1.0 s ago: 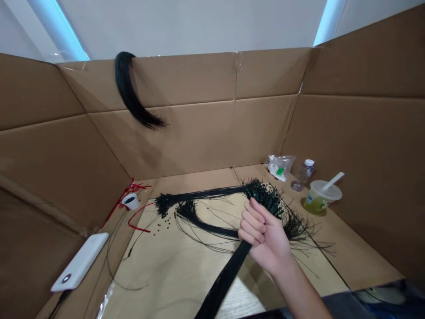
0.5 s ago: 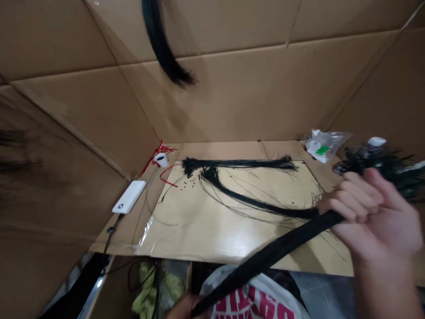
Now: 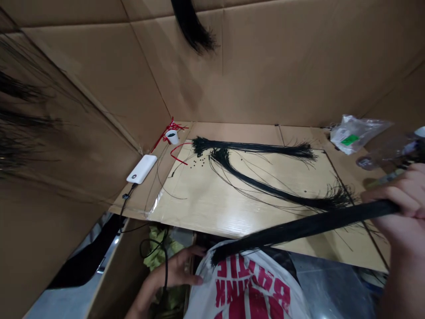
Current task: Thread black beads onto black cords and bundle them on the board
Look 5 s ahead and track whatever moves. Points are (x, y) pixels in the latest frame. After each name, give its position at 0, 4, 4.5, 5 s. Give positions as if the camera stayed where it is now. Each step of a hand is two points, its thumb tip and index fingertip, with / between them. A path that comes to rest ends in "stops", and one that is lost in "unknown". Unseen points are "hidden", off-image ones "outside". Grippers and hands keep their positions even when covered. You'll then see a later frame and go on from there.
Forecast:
thick bundle of black beaded cords: (339, 218) (247, 137) (259, 103) (276, 58)

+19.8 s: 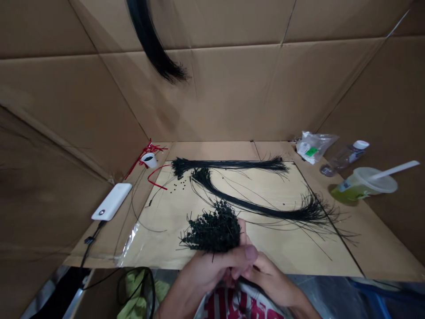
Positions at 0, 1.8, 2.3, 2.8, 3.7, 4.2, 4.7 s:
thick bundle of black beaded cords: (216, 232) (215, 238) (206, 224) (204, 218) (200, 230) (203, 232) (205, 224)
right hand: (242, 271)/(235, 281) (230, 269)/(231, 280) (249, 251)/(230, 272) (232, 256)/(221, 270) (232, 263)/(220, 258) (234, 255)/(225, 276) (236, 254)/(225, 271)

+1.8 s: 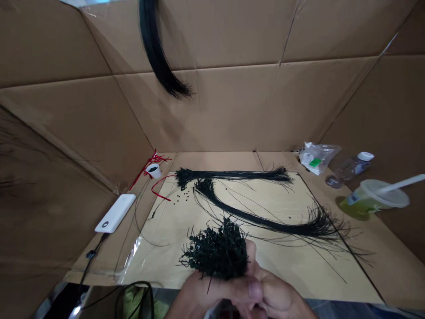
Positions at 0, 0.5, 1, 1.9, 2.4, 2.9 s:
thick bundle of black beaded cords: (220, 253) (211, 239) (209, 233) (206, 245) (209, 247) (210, 239)
right hand: (236, 289)/(238, 302) (256, 270)/(237, 293) (240, 275)/(228, 290) (239, 283)/(226, 276) (241, 274)/(231, 296) (243, 273)/(232, 291)

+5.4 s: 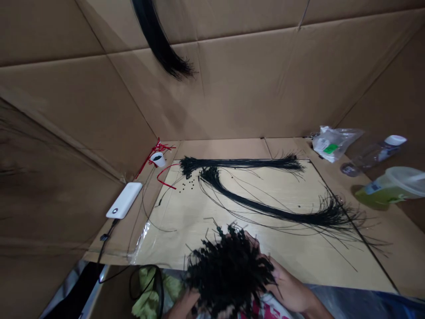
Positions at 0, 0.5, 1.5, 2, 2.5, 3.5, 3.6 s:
thick bundle of black beaded cords: (229, 270) (211, 225) (228, 239) (223, 240) (221, 240) stops
right hand: (252, 277)/(249, 289) (235, 283)/(238, 288) (233, 250)/(231, 272) (233, 244)/(234, 240) (234, 237)/(232, 246) (229, 241)/(227, 248) (229, 240)/(227, 241)

